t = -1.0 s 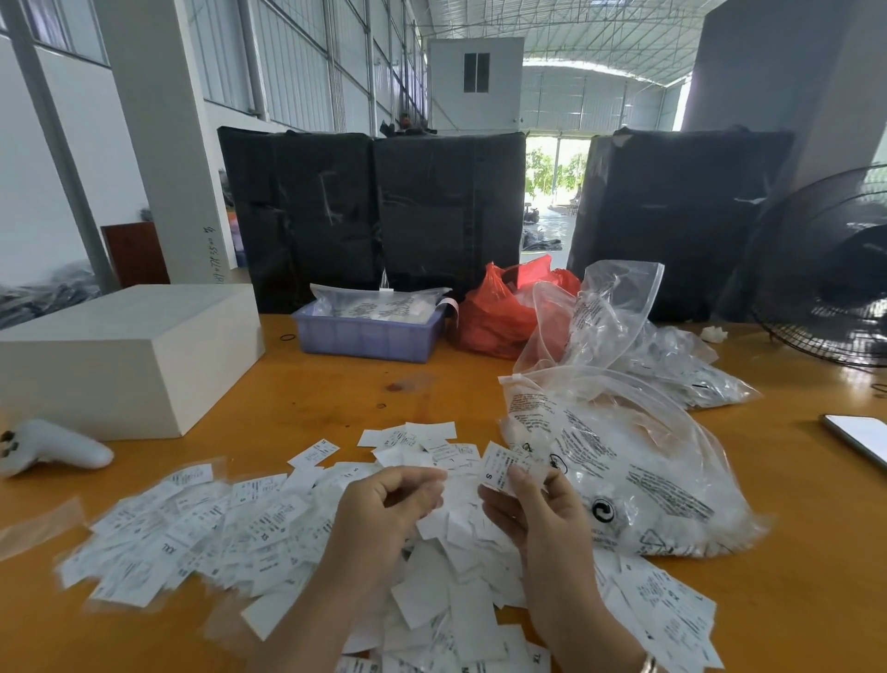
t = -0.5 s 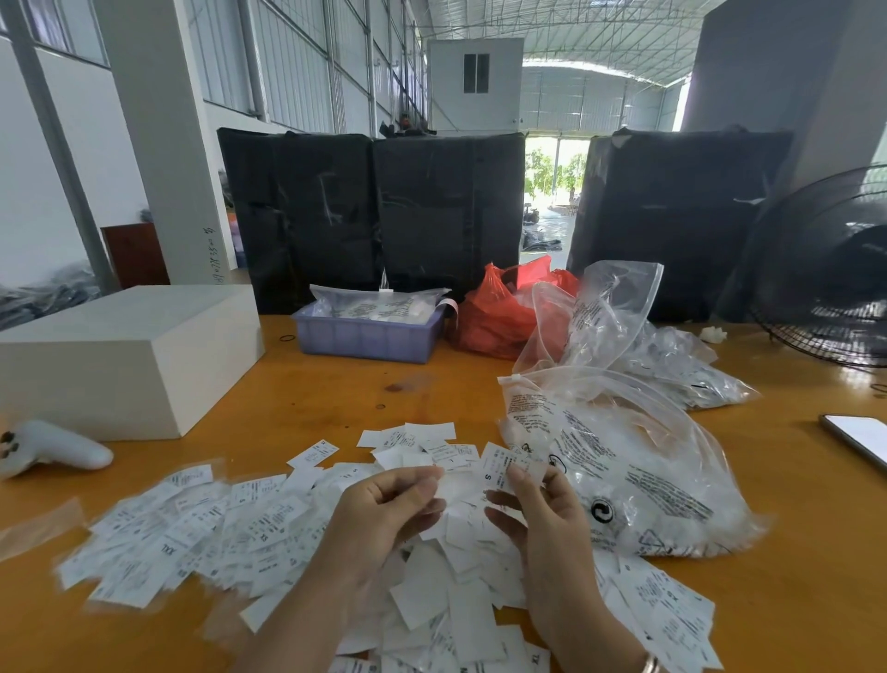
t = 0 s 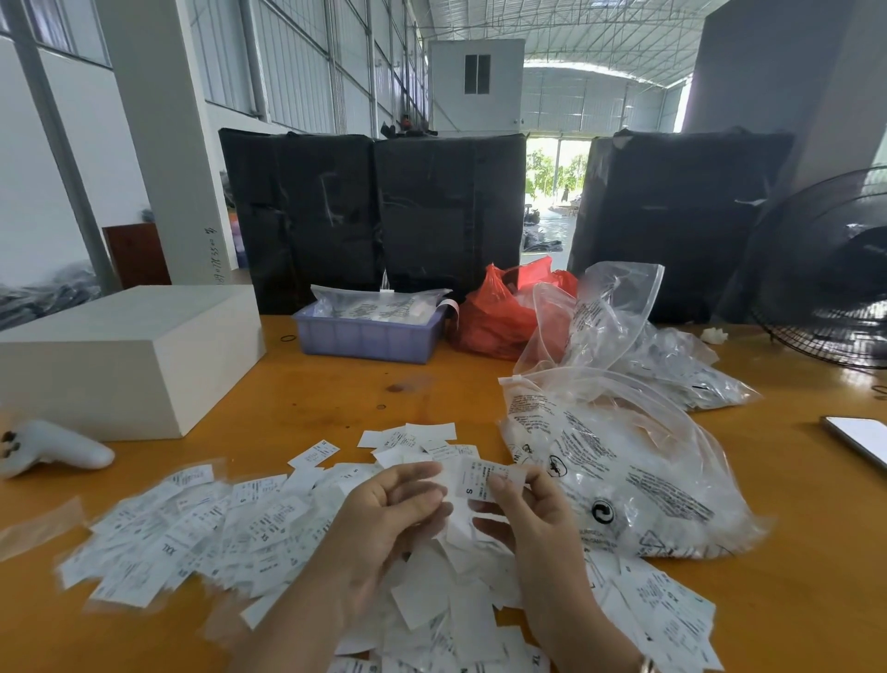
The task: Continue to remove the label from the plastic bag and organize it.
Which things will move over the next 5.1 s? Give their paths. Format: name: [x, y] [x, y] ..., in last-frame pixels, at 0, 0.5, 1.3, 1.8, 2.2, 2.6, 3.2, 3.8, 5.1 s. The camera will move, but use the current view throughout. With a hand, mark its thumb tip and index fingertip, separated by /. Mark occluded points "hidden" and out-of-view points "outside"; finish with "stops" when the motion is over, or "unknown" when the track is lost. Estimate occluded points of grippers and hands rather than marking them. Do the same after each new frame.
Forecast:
white printed label: [491, 482] [492, 479] [483, 486] [489, 482] [482, 484] [491, 480] [483, 483] [476, 498] [477, 510]
small clear plastic bag: [457, 482] [456, 478] [461, 482] [463, 479] [463, 479] [471, 474] [475, 481] [470, 498] [468, 506]
left hand: [440, 497]/[443, 472] [428, 484]/[430, 467] [441, 492]/[438, 468] [439, 490]/[434, 464] [438, 492]/[437, 473] [439, 488]/[441, 485] [430, 480]/[434, 480] [437, 502]/[450, 487] [435, 482]/[445, 483]
right hand: [486, 479]/[485, 481] [492, 480]/[490, 485] [480, 484]/[480, 484] [486, 479]/[487, 476] [482, 484]/[481, 482] [492, 479]/[490, 474] [480, 493]/[482, 486] [461, 509]/[468, 497] [467, 508]/[461, 495]

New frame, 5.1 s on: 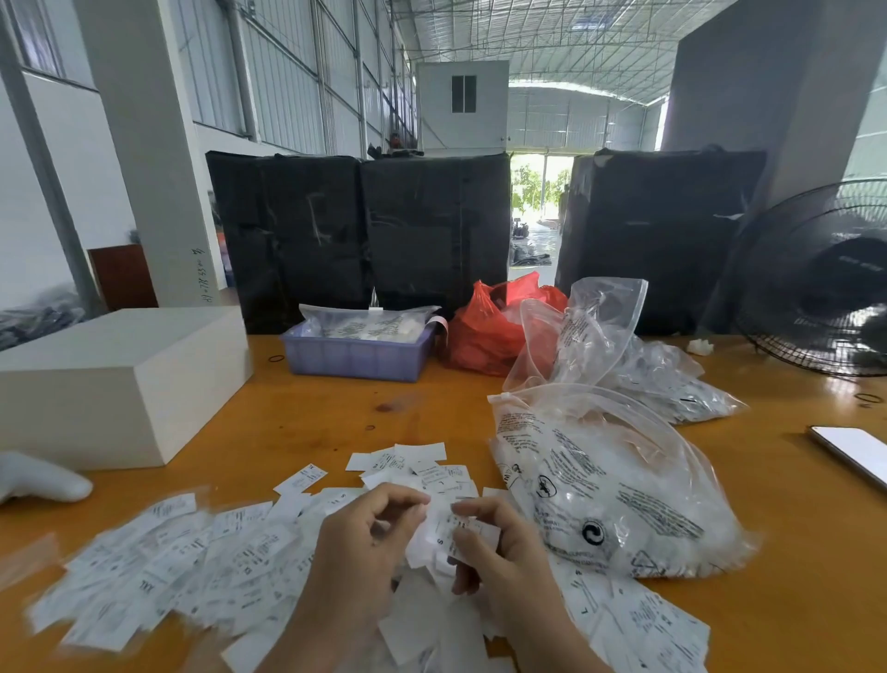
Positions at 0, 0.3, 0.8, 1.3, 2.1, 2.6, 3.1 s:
white printed label: [466, 536] [467, 526] [460, 544] [453, 544] [423, 539] [416, 558] hidden
small clear plastic bag: [456, 531] [461, 524] [455, 544] [450, 544] [423, 539] [416, 558] hidden
left hand: [422, 508]/[432, 509] [434, 521]/[439, 514] [440, 548]/[447, 520] [452, 540]/[452, 510] [429, 517]/[431, 503] [420, 518]/[420, 504] [317, 506]/[322, 499]
right hand: [456, 534]/[449, 521] [459, 528]/[452, 506] [449, 544]/[438, 539] [453, 541]/[442, 523] [429, 544]/[422, 553] [454, 544]/[451, 520] [467, 536]/[450, 531]

